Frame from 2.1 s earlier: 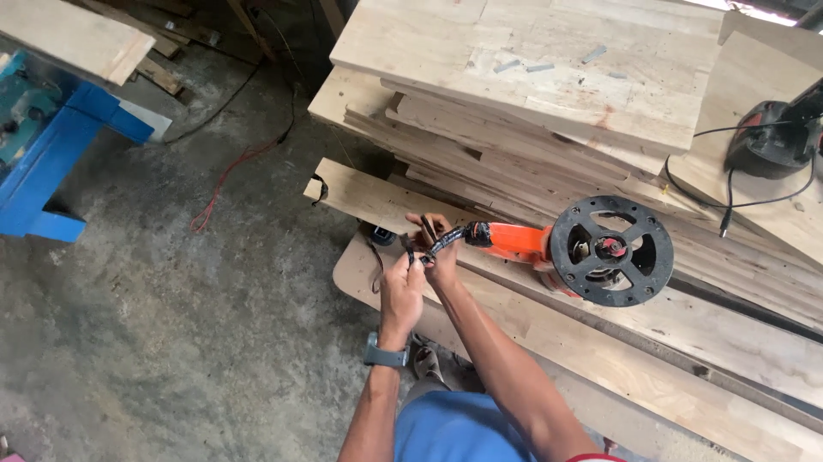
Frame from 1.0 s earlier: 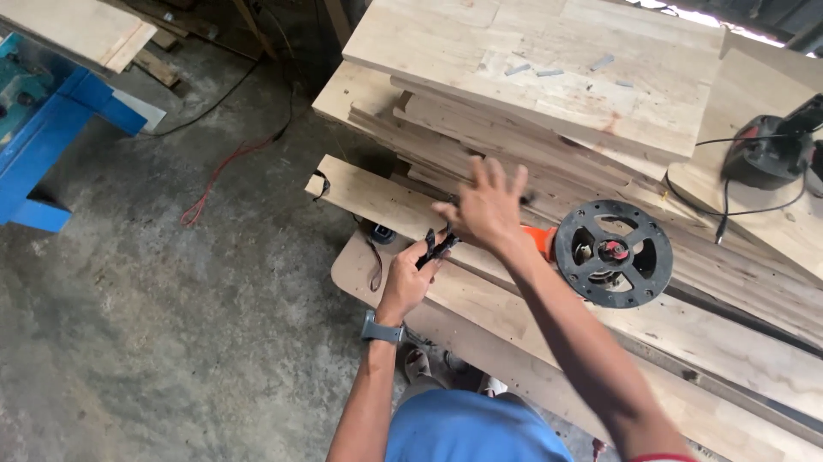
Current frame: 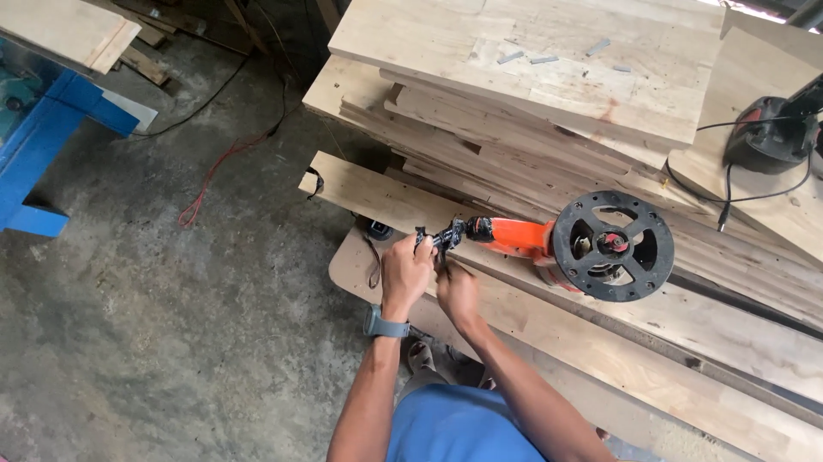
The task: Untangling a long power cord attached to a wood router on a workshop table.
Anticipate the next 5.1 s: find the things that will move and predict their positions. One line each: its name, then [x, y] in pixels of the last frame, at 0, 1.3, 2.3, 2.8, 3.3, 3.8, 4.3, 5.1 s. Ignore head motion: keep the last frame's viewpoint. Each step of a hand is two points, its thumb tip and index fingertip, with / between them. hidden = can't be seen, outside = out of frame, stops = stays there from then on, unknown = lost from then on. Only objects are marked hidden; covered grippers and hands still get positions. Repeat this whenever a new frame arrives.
black router power cord: [437, 241] [437, 250] [431, 263] [426, 274] [433, 272] [439, 266] [441, 275] [420, 265]
long black wrapping strip: [444, 257] [427, 243] [423, 242] [432, 247] [427, 285] [446, 204] [472, 291] [393, 250]
left hand: [422, 238]/[429, 256] [442, 257]/[436, 254] [421, 280]/[418, 250] [420, 264]/[421, 262] [445, 233]/[448, 206] [442, 185]/[437, 149] [432, 253]/[421, 239] [409, 286]/[411, 264]
right hand: [444, 267]/[440, 275] [454, 239]/[446, 248] [464, 229]/[446, 233] [424, 292]/[415, 265] [421, 292]/[413, 291] [432, 289]/[438, 300] [430, 301]/[432, 310] [389, 249]/[383, 227]

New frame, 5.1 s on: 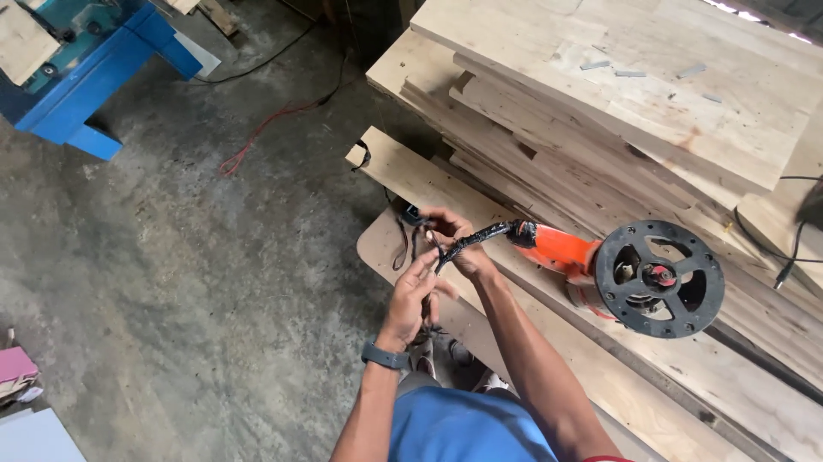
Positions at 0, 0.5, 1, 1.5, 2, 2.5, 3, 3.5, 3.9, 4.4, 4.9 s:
long black wrapping strip: [426, 235] [441, 252] [449, 247] [462, 244] [464, 247] [463, 273] [519, 278] [438, 172] [430, 214] [453, 284] [435, 164]
left hand: [433, 273]/[440, 252] [434, 283]/[435, 247] [437, 273]/[444, 258] [437, 277]/[447, 270] [443, 284]/[443, 253] [438, 264]/[448, 263] [425, 254]/[431, 246] [438, 283]/[444, 248] [437, 273]/[445, 276] [429, 267]/[441, 248] [437, 278]/[448, 261]
right hand: [421, 233]/[420, 210] [487, 278]/[489, 274] [448, 256]/[458, 266] [458, 235]/[473, 247] [445, 238]/[458, 238] [439, 289]/[451, 265] [594, 300]/[579, 328] [448, 67]/[445, 73] [427, 189]/[449, 183] [467, 282]/[470, 304] [418, 211]/[428, 203]

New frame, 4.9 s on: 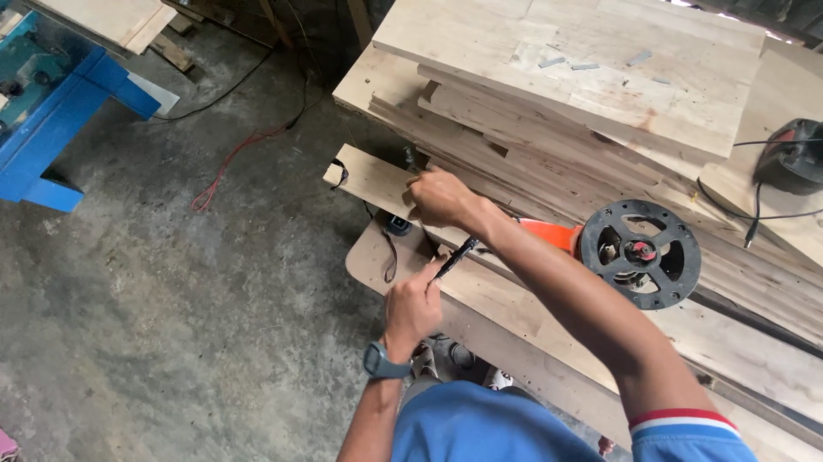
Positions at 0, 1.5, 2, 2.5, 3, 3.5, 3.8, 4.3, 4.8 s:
black router power cord: [449, 264] [451, 272] [437, 249] [444, 256] [453, 356] [440, 271] [452, 264] [453, 285] [455, 277]
long black wrapping strip: [417, 173] [475, 212] [447, 272] [495, 281] [389, 238] [469, 253] [436, 234] [389, 262] [452, 286]
left hand: [434, 283]/[442, 265] [441, 296]/[431, 302] [426, 261]/[427, 271] [424, 275]/[442, 254] [440, 249]/[450, 254] [425, 250]/[432, 257] [377, 273]/[376, 276] [304, 268]/[308, 250] [429, 299]/[444, 298]
right hand: [406, 220]/[414, 212] [469, 150]/[493, 78] [443, 298]/[447, 319] [515, 241]/[515, 239] [409, 235]/[380, 224] [469, 326]/[468, 307] [465, 317]/[477, 280] [446, 283]/[446, 256] [450, 285]/[452, 293]

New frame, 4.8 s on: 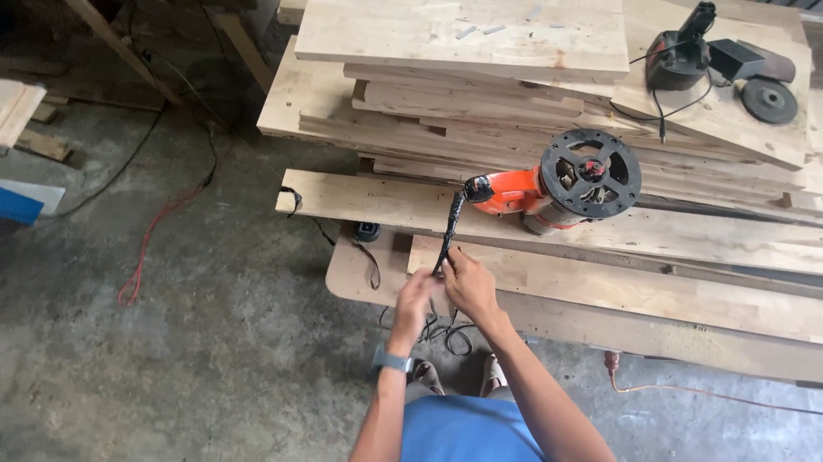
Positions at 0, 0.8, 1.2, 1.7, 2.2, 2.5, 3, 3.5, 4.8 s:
black router power cord: [444, 253] [430, 242] [428, 245] [439, 266] [438, 251] [430, 246] [432, 253] [446, 259] [427, 237]
long black wrapping strip: [436, 271] [462, 264] [555, 235] [380, 275] [379, 272] [468, 257] [503, 250] [412, 198] [459, 265]
left hand: [431, 278]/[443, 274] [417, 257]/[419, 254] [415, 263]/[418, 248] [436, 277]/[441, 278] [427, 272]/[436, 274] [408, 262]/[417, 265] [410, 268]/[415, 263] [434, 279]/[439, 280] [404, 239]/[411, 253]
right hand: [442, 261]/[446, 269] [475, 283]/[487, 294] [667, 223]/[649, 216] [350, 172]/[334, 110] [421, 244]/[422, 257] [474, 258]/[473, 277] [521, 268]/[521, 264] [395, 114]/[352, 121] [477, 278]/[470, 281]

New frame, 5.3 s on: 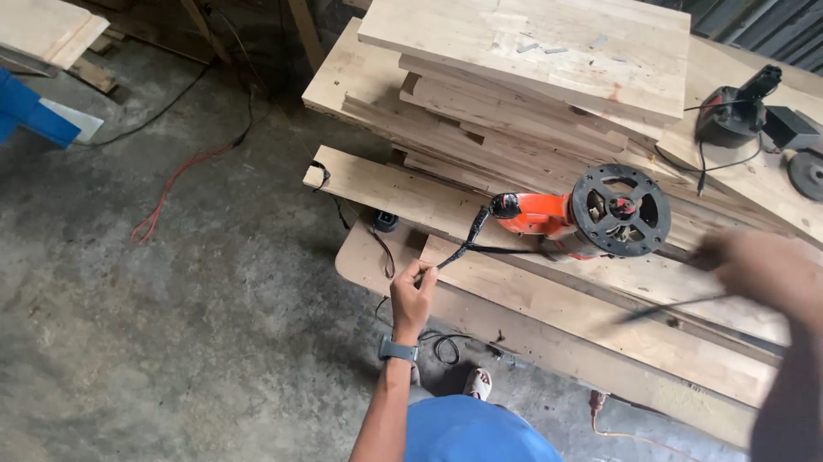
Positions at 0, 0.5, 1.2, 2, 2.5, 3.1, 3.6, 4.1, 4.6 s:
long black wrapping strip: [669, 282] [308, 147] [388, 256] [525, 265] [532, 18] [392, 225] [466, 255] [592, 249] [533, 306]
left hand: [432, 268]/[437, 274] [437, 275]/[452, 290] [448, 257]/[460, 274] [437, 274]/[441, 282] [444, 280]/[446, 281] [446, 272]/[457, 288] [431, 260]/[438, 270] [419, 264]/[425, 246] [461, 247]/[463, 246]
right hand: [732, 277]/[692, 262] [404, 212]/[339, 189] [425, 241]/[421, 257] [520, 235]/[518, 240] [402, 91]/[432, 94] [460, 268]/[473, 228] [492, 265]/[482, 273] [681, 238]/[658, 200] [464, 293]/[465, 278]

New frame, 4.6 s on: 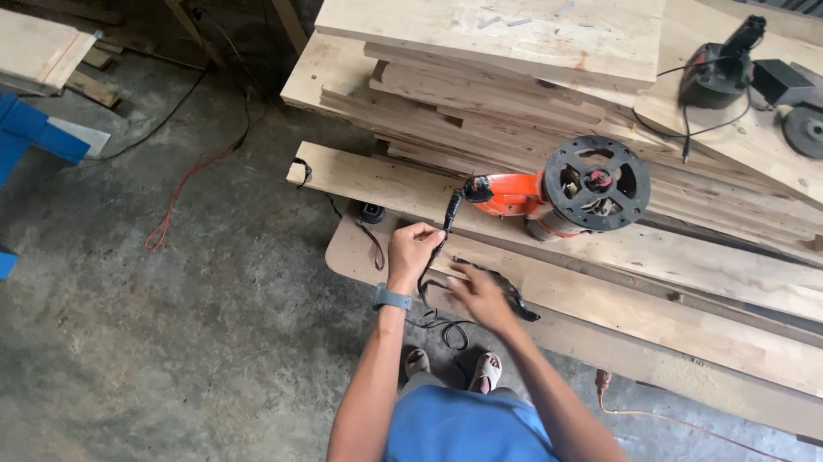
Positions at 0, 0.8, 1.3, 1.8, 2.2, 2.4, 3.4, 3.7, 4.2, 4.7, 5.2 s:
black router power cord: [437, 249] [444, 247] [441, 229] [438, 229] [441, 230] [439, 229] [443, 218] [442, 222] [441, 230] [443, 216] [445, 224]
right hand: [446, 280]/[449, 265] [432, 263]/[437, 271] [418, 262]/[422, 263] [452, 198]/[434, 208] [456, 193]/[440, 200] [456, 196]/[442, 201] [456, 196]/[436, 199] [457, 194]/[435, 198] [458, 191]/[439, 199] [456, 190]/[437, 197] [455, 190]/[441, 192]

